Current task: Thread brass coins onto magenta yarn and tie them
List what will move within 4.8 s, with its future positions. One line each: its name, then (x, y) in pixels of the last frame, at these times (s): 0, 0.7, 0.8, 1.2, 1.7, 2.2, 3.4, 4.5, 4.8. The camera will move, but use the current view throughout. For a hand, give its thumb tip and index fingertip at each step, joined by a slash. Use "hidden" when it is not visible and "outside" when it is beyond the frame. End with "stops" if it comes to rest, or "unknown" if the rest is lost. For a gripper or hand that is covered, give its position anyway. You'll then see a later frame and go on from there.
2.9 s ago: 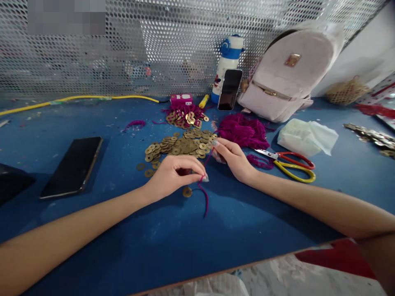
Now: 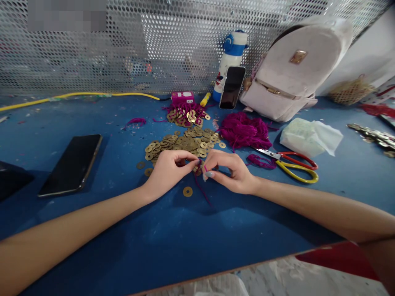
right hand: (207, 173)/(206, 179) (212, 144)/(213, 152) (214, 145)/(213, 152) (218, 139)/(212, 152) (200, 162)/(203, 158) (202, 160)/(206, 159) (198, 183)/(201, 182) (214, 145)/(212, 157) (207, 161)/(206, 161)

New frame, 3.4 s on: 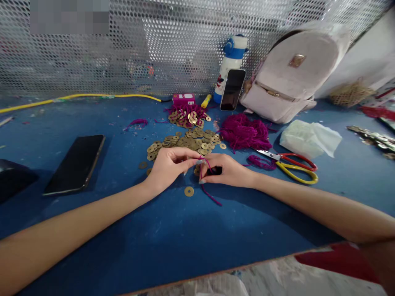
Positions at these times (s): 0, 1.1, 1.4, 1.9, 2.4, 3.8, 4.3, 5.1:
left hand: (199, 161)/(202, 160) (201, 164)/(204, 164) (199, 160)/(201, 162) (199, 160)/(201, 165) (199, 160)/(200, 165) (201, 164)/(203, 168) (204, 167)/(204, 171) (195, 165)/(201, 168)
right hand: (199, 183)/(202, 182) (215, 146)/(213, 157) (208, 161)/(207, 162) (201, 167)/(201, 167) (200, 172)/(202, 171) (201, 172)/(203, 176) (207, 152)/(217, 164) (198, 178)/(190, 177)

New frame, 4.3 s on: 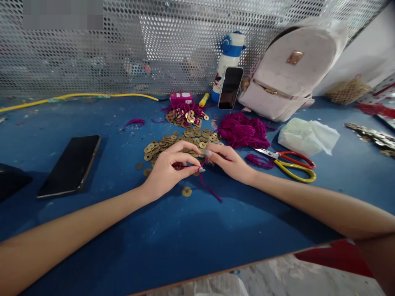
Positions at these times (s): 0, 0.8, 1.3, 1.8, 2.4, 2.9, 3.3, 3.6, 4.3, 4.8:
left hand: (202, 167)/(201, 170) (193, 165)/(198, 168) (195, 164)/(189, 171) (193, 166)/(198, 170) (204, 166)/(200, 169) (195, 166)/(197, 171) (199, 168)/(200, 169) (194, 165)/(196, 170) (200, 166)/(201, 169) (200, 166)/(201, 169)
right hand: (204, 152)/(215, 163) (196, 178)/(187, 177) (196, 173)/(185, 172) (196, 176)/(188, 176) (199, 171)/(198, 173) (197, 176)/(191, 177) (198, 177)/(199, 180) (196, 173)/(190, 172) (198, 180)/(196, 181) (201, 182)/(193, 182)

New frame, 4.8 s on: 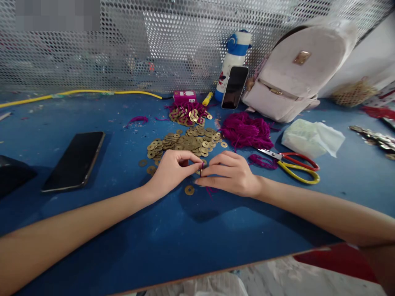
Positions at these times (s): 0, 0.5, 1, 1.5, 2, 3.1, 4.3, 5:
left hand: (203, 165)/(204, 168) (205, 163)/(205, 167) (202, 161)/(203, 164) (200, 159)/(205, 161) (200, 159)/(201, 160) (202, 165)/(206, 168) (201, 162)/(204, 161) (205, 166)/(205, 164)
right hand: (204, 180)/(196, 180) (210, 208)/(197, 208) (224, 162)/(210, 152) (223, 152)/(209, 140) (223, 150)/(216, 141) (204, 168)/(208, 164) (201, 172)/(203, 171) (205, 161)/(209, 167)

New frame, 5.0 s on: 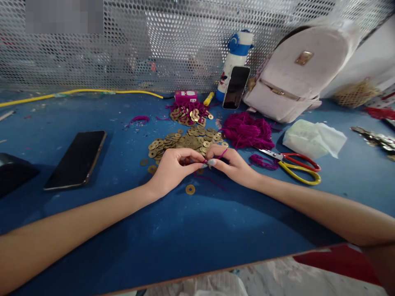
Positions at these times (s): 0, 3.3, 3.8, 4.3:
magenta yarn strand with threaded brass coins: (204, 166) (203, 175) stops

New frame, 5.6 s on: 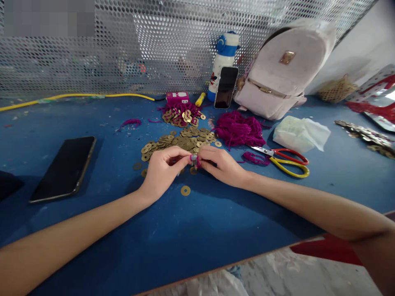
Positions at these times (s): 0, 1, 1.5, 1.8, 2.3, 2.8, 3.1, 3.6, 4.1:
left hand: (193, 157)/(195, 162) (198, 165)/(202, 170) (196, 160)/(196, 163) (198, 163)/(199, 166) (197, 163)/(199, 168) (194, 160)/(199, 161) (195, 159)/(198, 158) (195, 160)/(198, 164) (196, 162)/(202, 164)
right hand: (198, 160)/(200, 168) (200, 150)/(209, 160) (191, 178)/(194, 176) (193, 172)/(197, 175) (200, 157)/(201, 161) (205, 147)/(207, 151) (202, 149)/(202, 151) (196, 161)/(199, 159) (197, 165)/(203, 161)

